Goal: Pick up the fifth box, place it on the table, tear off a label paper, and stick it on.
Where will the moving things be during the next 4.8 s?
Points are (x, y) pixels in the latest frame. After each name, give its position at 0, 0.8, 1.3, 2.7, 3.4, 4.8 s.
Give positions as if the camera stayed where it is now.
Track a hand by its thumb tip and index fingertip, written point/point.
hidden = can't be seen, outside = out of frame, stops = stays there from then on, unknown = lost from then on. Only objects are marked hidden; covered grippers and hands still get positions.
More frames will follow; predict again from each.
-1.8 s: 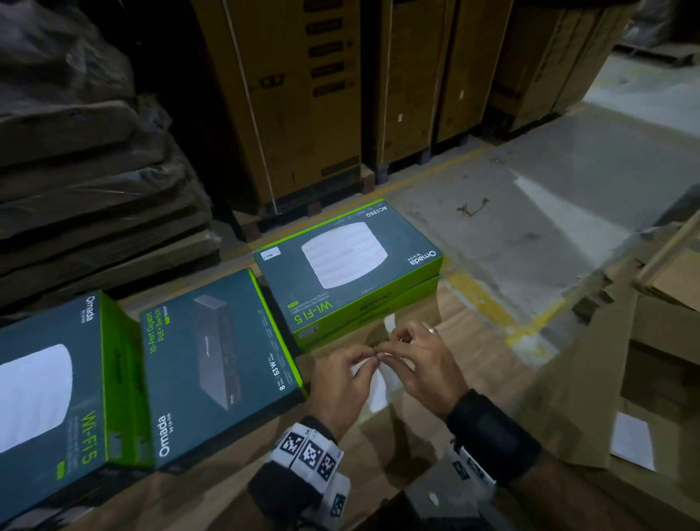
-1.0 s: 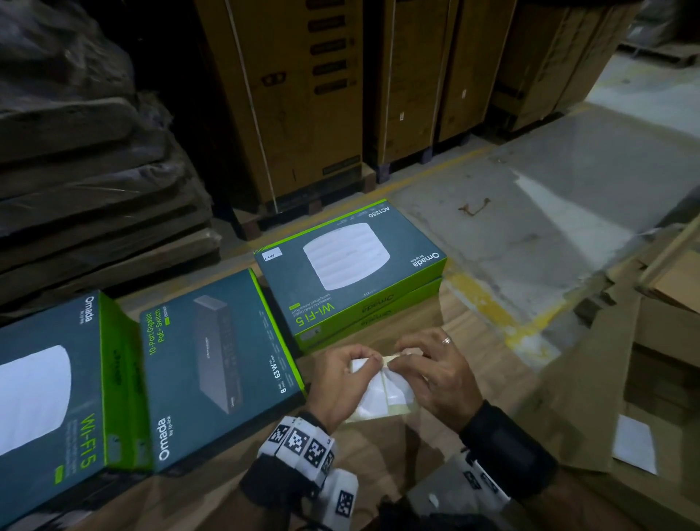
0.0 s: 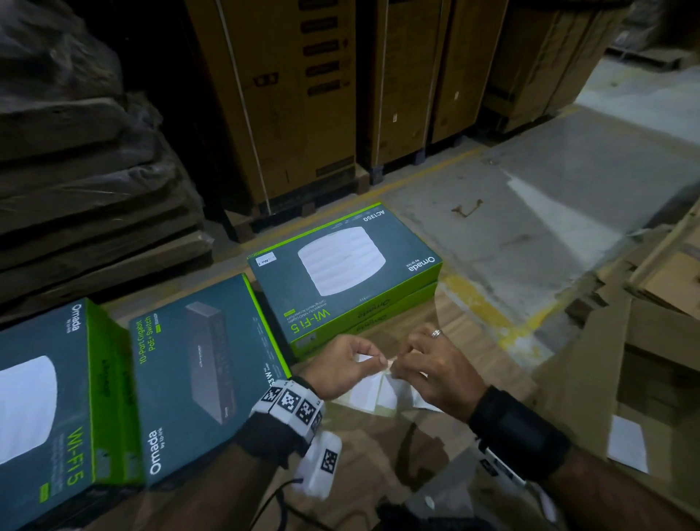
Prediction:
strip of white labels on yellowish backing: (383, 394) (388, 361) (379, 371) (348, 351) (367, 367) (380, 393)
single white label: hidden (387, 353) (384, 357) (376, 357) (379, 366) (414, 356)
left hand: (387, 360)/(386, 367) (364, 335)/(353, 360) (385, 342)/(374, 364) (384, 338)/(369, 367) (385, 353)/(386, 366) (397, 347)/(392, 326)
right hand: (393, 363)/(400, 371) (407, 349)/(414, 353) (395, 367)/(402, 365) (392, 363)/(391, 356) (404, 371)/(396, 380) (413, 356)/(420, 352)

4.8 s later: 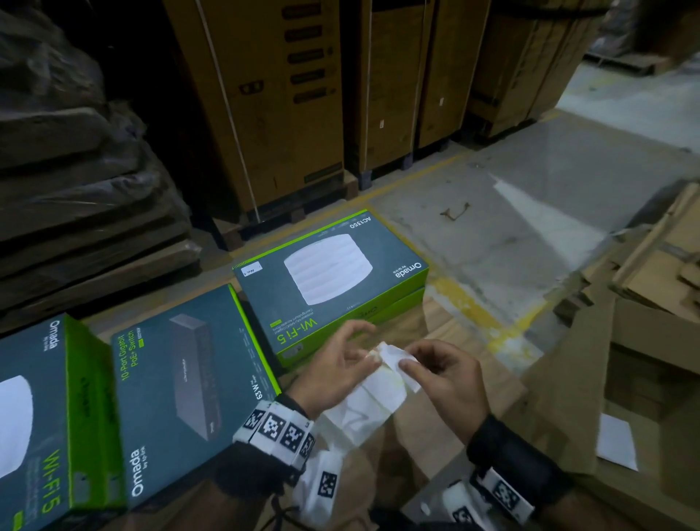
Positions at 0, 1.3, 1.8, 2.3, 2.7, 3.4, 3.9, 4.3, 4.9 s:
teal Omada PoE switch box: (192, 385) (192, 385) (192, 385) (192, 385) (192, 385) (194, 387) (186, 386) (179, 401) (187, 398)
strip of white labels on yellowish backing: (364, 405) (416, 373) (388, 392) (373, 406) (351, 418) stops
single white label: (400, 365) (471, 332) (434, 383) (396, 378) (357, 384) (283, 405) (269, 404) (264, 342) (242, 302)
left hand: (383, 356)/(378, 334) (422, 350)/(431, 326) (376, 388)/(385, 367) (373, 386)/(375, 368) (313, 403)/(321, 380) (164, 489)/(144, 506) (167, 479)/(142, 480) (110, 471)/(41, 484) (60, 410)/(49, 382)
right hand: (400, 364)/(406, 360) (468, 338)/(488, 316) (435, 390)/(441, 371) (396, 381)/(400, 378) (359, 382)/(362, 378) (280, 409)/(291, 404) (267, 410)/(278, 407) (261, 353)/(262, 352) (238, 312)/(242, 309)

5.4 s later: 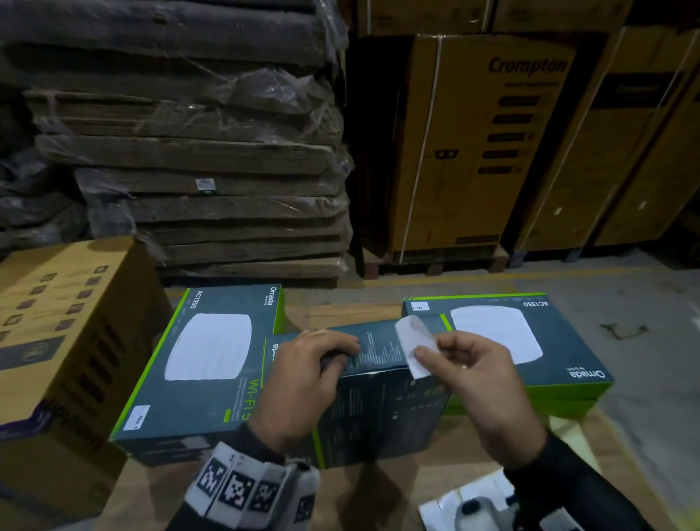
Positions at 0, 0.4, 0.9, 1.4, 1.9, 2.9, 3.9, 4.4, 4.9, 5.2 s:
teal Omada PoE switch box: (366, 389) (360, 395) (360, 399) (360, 404) (361, 406) (362, 406) (359, 401) stops
single white label: (417, 345) (375, 364) (375, 377) (371, 378) (372, 380) (371, 382) (368, 379) (367, 369) stops
left hand: (346, 358)/(365, 350) (348, 342)/(351, 336) (354, 344)/(349, 343) (340, 364)/(356, 353) (354, 370)/(365, 367) (356, 375)/(366, 366) (360, 374)/(365, 360) (359, 405)/(357, 360) (358, 408)/(356, 356) (357, 408)/(354, 355)
right hand: (417, 353)/(421, 355) (372, 368)/(378, 374) (372, 375)/(397, 372) (368, 375)/(399, 370) (371, 377)/(402, 368) (376, 374)/(402, 376) (373, 390)/(379, 369) (378, 390)/(376, 357) (353, 380)/(380, 362) (350, 383)/(381, 365)

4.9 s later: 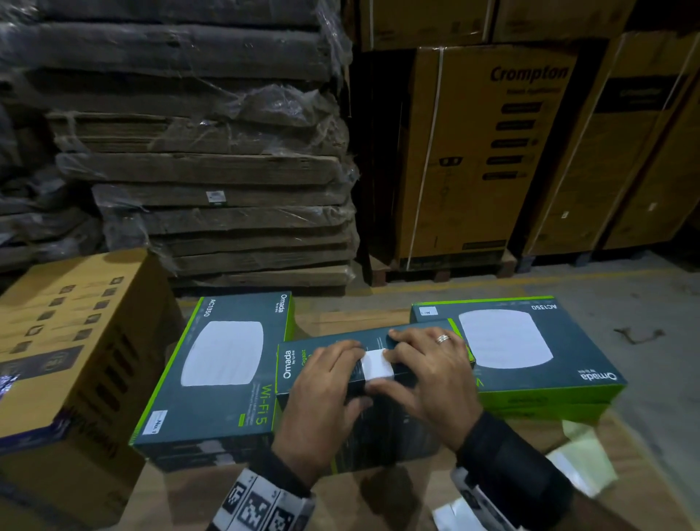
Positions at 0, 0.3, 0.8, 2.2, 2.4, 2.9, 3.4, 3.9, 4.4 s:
left hand: (370, 409)/(367, 358) (368, 409)/(365, 357) (372, 416)/(366, 357) (364, 403)/(361, 365) (366, 403)/(362, 370) (367, 407)/(361, 376) (369, 408)/(361, 377) (367, 404)/(360, 375) (367, 396)/(360, 368)
right hand: (365, 381)/(390, 364) (362, 384)/(391, 367) (384, 383)/(396, 373) (391, 382)/(388, 360) (372, 380)/(374, 374) (370, 378)/(377, 384) (396, 368)/(401, 376) (396, 386)/(387, 358) (418, 384)/(439, 315)

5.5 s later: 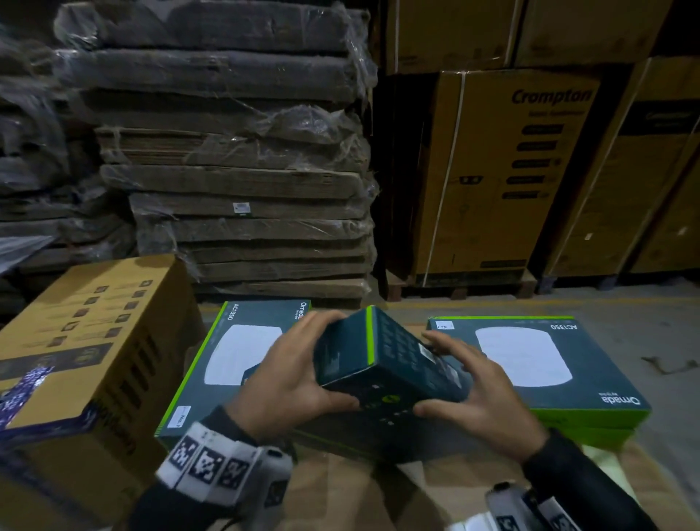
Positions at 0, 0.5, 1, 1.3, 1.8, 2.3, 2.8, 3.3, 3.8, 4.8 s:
teal Omada PoE switch box: (377, 383) (385, 373) (382, 367) (383, 365) (378, 355) (342, 324) (397, 319) (365, 370) (374, 388) (380, 411)
left hand: (363, 408)/(354, 320) (300, 403)/(282, 325) (292, 389)/(274, 314) (296, 384)/(280, 307) (285, 376)/(282, 296) (344, 361)/(345, 286) (332, 360)/(315, 291) (326, 410)/(317, 347) (331, 439)/(330, 386) (330, 488)/(315, 434)
right hand: (418, 414)/(419, 337) (476, 425)/(473, 350) (470, 398)/(470, 333) (472, 397)/(475, 331) (455, 389)/(460, 316) (433, 367)/(445, 262) (457, 364)/(465, 293) (407, 401)/(409, 347) (421, 434)/(415, 383) (433, 489)/(448, 431)

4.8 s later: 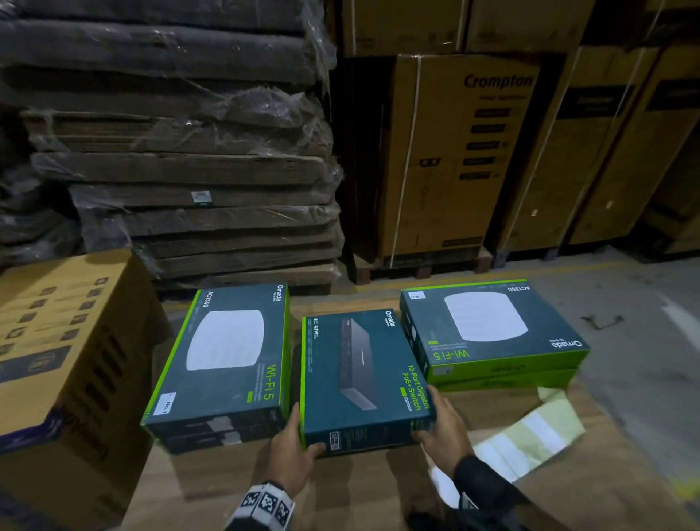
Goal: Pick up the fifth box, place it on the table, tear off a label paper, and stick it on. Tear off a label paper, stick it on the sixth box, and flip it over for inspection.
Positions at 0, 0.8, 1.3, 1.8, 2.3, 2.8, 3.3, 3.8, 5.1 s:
strip of white labels on yellowish backing: (512, 449) (512, 449) (512, 449) (574, 427) (588, 423) (610, 416) (604, 407) (603, 405) (599, 389)
left hand: (323, 450)/(305, 404) (328, 445)/(315, 411) (439, 413)/(435, 384) (506, 440)/(490, 422) (520, 431)/(519, 410) (529, 435)/(531, 435) (533, 435)/(536, 432) (532, 428)/(533, 429) (536, 412)/(535, 420)
right hand: (417, 438)/(427, 387) (430, 449)/(426, 409) (498, 445)/(502, 426) (558, 445)/(556, 428) (561, 430)/(540, 408) (554, 419)/(552, 411) (537, 428)/(545, 434) (544, 431)/(541, 435) (537, 417)/(546, 424)

